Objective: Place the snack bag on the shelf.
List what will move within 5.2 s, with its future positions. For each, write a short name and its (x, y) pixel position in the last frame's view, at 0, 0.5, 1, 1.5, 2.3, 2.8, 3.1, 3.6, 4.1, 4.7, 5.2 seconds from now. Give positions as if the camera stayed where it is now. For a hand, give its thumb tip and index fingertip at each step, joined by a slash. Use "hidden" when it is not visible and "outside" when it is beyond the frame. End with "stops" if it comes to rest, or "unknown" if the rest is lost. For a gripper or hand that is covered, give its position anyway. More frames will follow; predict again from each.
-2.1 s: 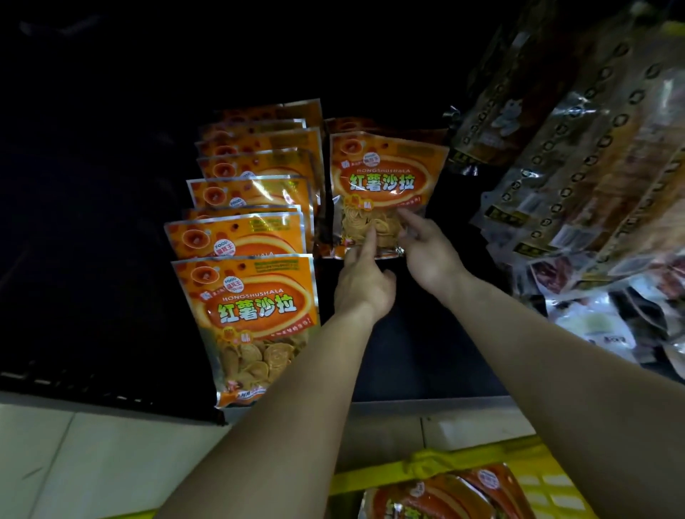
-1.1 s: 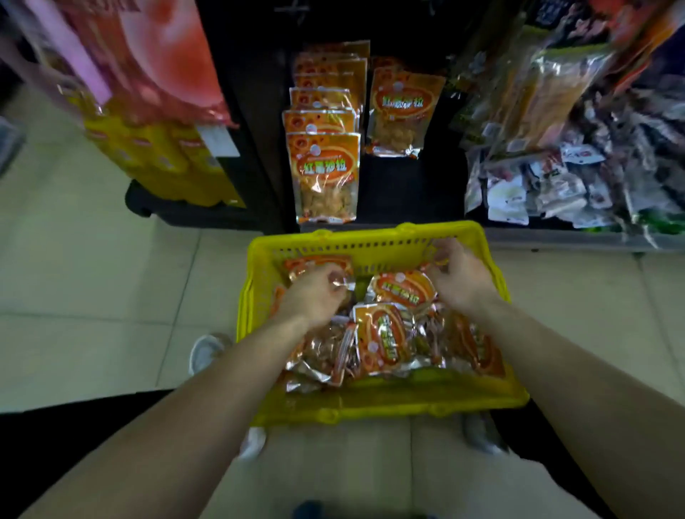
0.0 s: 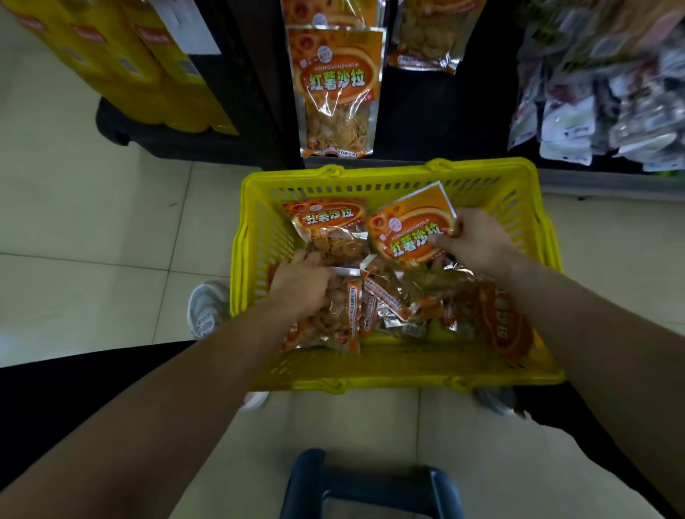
orange sweet potato snack bag: (423, 248) (431, 250) (416, 258) (531, 211) (470, 113) (454, 73) (494, 25) outside (490, 20) (471, 24) outside
orange sweet potato snack bag: (323, 305) (320, 311) (324, 311) (287, 241) (258, 80) outside outside hidden hidden hidden (428, 117)
left hand: (333, 296)/(329, 279) (287, 292)/(298, 273) (308, 287)/(321, 274) (321, 126)/(292, 160) outside/(342, 46) outside outside outside outside outside outside
right hand: (426, 239)/(435, 233) (436, 235)/(446, 227) (421, 250)/(423, 240) (503, 189)/(504, 170) (451, 130)/(459, 98) (452, 74)/(453, 41) (490, 40)/(491, 21) outside outside (486, 29)/outside (363, 85)/outside

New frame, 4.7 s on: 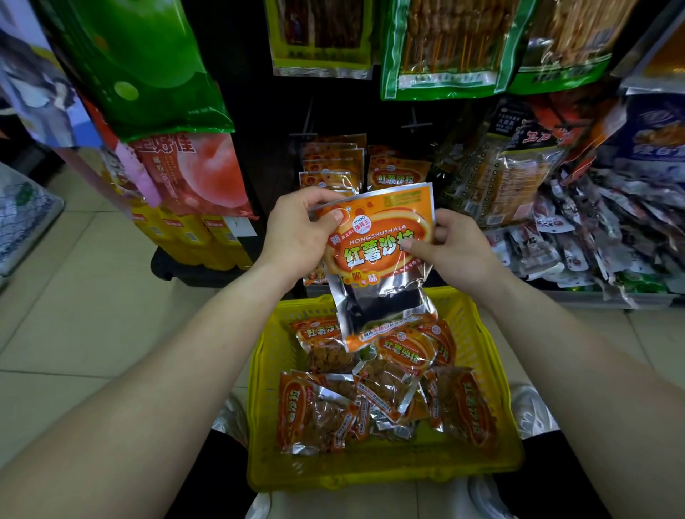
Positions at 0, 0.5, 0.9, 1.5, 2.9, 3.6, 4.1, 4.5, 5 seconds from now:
orange sweet potato snack bag: (380, 263) (353, 257) (352, 246) (330, 253) hidden hidden hidden hidden hidden
orange sweet potato snack bag: hidden (366, 299) (376, 288) (380, 282) (379, 263) (368, 267) (367, 265) (394, 277) (409, 210)
left hand: (340, 207)/(347, 197) (370, 213)/(363, 205) (364, 217)/(362, 204) (335, 211)/(330, 203) (343, 217)/(340, 204) (339, 212)/(338, 203) (337, 208)/(336, 199) (347, 215)/(342, 204) (357, 245)/(361, 246)
right hand: (400, 242)/(408, 226) (339, 278)/(355, 226) (361, 261)/(358, 226) (388, 256)/(381, 229) (408, 222)/(416, 220) (401, 224)/(405, 232) (397, 225)/(392, 221) (420, 238)/(417, 239) (430, 190)/(433, 192)

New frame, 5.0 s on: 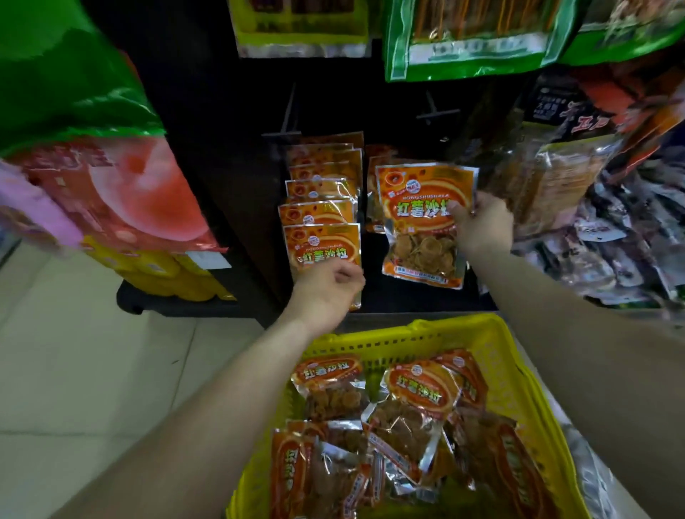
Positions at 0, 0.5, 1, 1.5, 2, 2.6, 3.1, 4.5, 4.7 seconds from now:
orange sweet potato snack bag: (425, 225) (399, 210) (395, 209) (399, 208) (398, 202) stops
orange sweet potato snack bag: (503, 465) (503, 465) (503, 465) (503, 465) (503, 465) (503, 465) (478, 431) (428, 394) (449, 363)
orange sweet potato snack bag: (413, 412) (413, 412) (413, 412) (413, 412) (413, 412) (414, 395) (426, 386) (340, 378) (336, 352)
left hand: (360, 276)/(365, 276) (411, 255)/(401, 224) (402, 255)/(399, 217) (404, 256)/(398, 222) (373, 391)/(366, 357) (435, 462)/(428, 433) (476, 456)/(456, 380) (316, 393)/(316, 387) (302, 373)/(302, 368)
right hand: (451, 197)/(453, 199) (414, 193)/(415, 192) (415, 224)/(425, 215) (429, 241)/(437, 232) (466, 354)/(463, 333) (541, 480)/(545, 460) (514, 434)/(518, 441) (449, 405)/(447, 403) (485, 372)/(484, 382)

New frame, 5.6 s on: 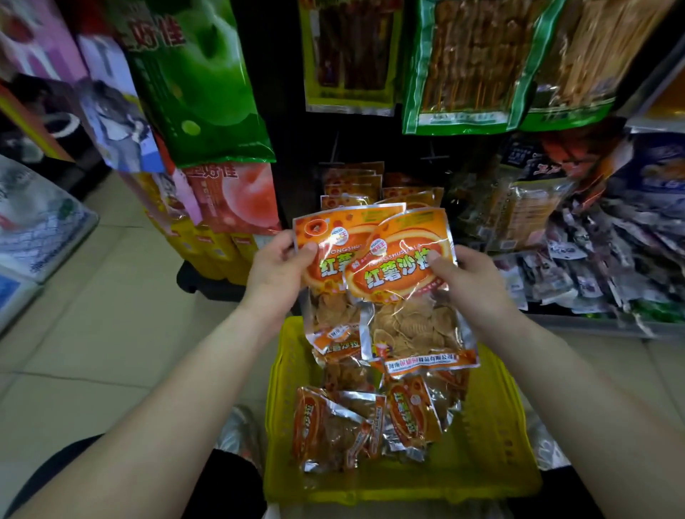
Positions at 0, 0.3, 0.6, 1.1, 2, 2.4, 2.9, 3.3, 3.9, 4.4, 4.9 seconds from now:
orange sweet potato snack bag: (412, 291) (389, 282) (393, 282) (375, 275) (364, 282) (362, 283) (375, 299) (433, 254) (419, 255) (409, 240) (408, 241)
orange sweet potato snack bag: (334, 273) (323, 268) (329, 265) (316, 263) hidden hidden hidden hidden hidden hidden hidden
left hand: (311, 243)/(319, 238) (324, 234)/(333, 230) (329, 227)/(343, 232) (321, 228)/(326, 233) (313, 227)/(325, 237) (310, 227)/(327, 239) (355, 247)/(362, 262) (368, 262)/(366, 253) (399, 280)/(399, 270) (419, 280)/(414, 253) (411, 279)/(411, 251)
right hand: (430, 250)/(423, 260) (417, 241)/(414, 243) (422, 238)/(422, 244) (405, 244)/(407, 242) (417, 234)/(404, 263) (411, 239)/(406, 266) (395, 269)/(392, 265) (456, 223)/(454, 215) (423, 226)/(422, 218) (414, 220)/(415, 205) (429, 277)/(419, 258)

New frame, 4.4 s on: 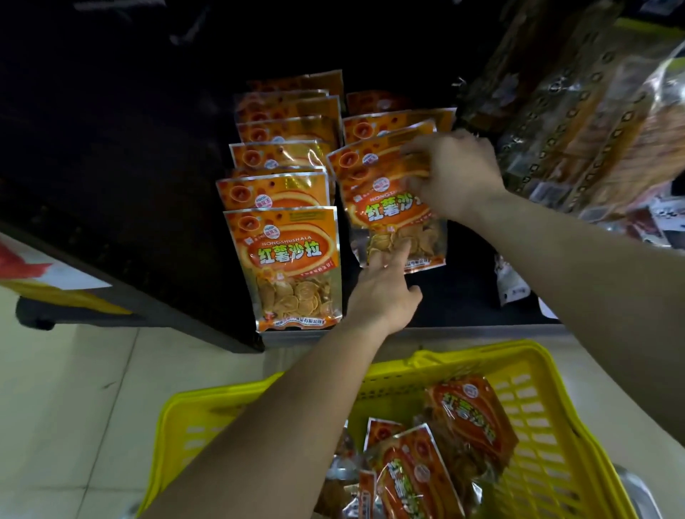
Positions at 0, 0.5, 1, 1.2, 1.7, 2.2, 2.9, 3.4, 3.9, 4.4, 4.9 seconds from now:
orange sweet potato snack bag: (415, 476) (415, 476) (415, 476) (415, 476) (415, 476) (416, 478) (422, 485) (528, 518) (512, 489) outside outside
orange sweet potato snack bag: (337, 489) (337, 489) (337, 489) (337, 489) (337, 489) (330, 504) (337, 511) outside outside (301, 491) (311, 500)
left hand: (417, 283)/(405, 235) (403, 280)/(400, 232) (400, 283)/(392, 233) (399, 299)/(392, 254) outside/(308, 484) (326, 515)/(320, 482) (352, 504)/(358, 505) outside outside (339, 489)/(327, 486) (342, 470)/(327, 474)
right hand: (403, 178)/(402, 148) (434, 276)/(414, 242) (430, 278)/(417, 239) (441, 289)/(429, 249) (474, 509)/(459, 444) (425, 505)/(438, 447) (441, 476)/(438, 478) outside (613, 518)/outside (352, 517)/(308, 468) outside

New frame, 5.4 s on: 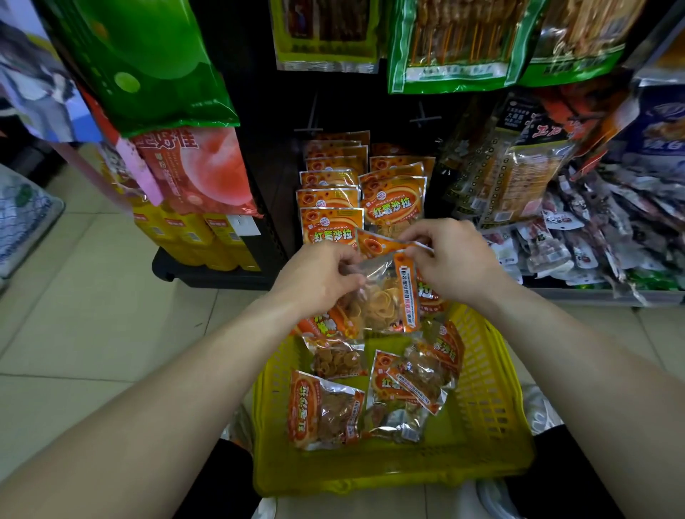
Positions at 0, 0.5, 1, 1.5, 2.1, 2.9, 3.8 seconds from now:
orange sweet potato snack bag: (426, 287) (436, 280) (420, 276) (369, 284) (370, 253) (384, 282) (377, 283)
orange sweet potato snack bag: (364, 300) (356, 286) (328, 294) (333, 293) (343, 287) hidden hidden
left hand: (366, 277)/(363, 275) (309, 265)/(304, 255) (321, 249)/(317, 243) (355, 234)/(355, 237) (365, 231)/(371, 235) (349, 269)/(346, 267) (351, 229)/(348, 219)
right hand: (405, 246)/(397, 241) (429, 243)/(424, 241) (417, 239)/(416, 240) (360, 264)/(361, 264) (353, 265)/(348, 243) (398, 237)/(405, 236) (405, 222)/(403, 223)

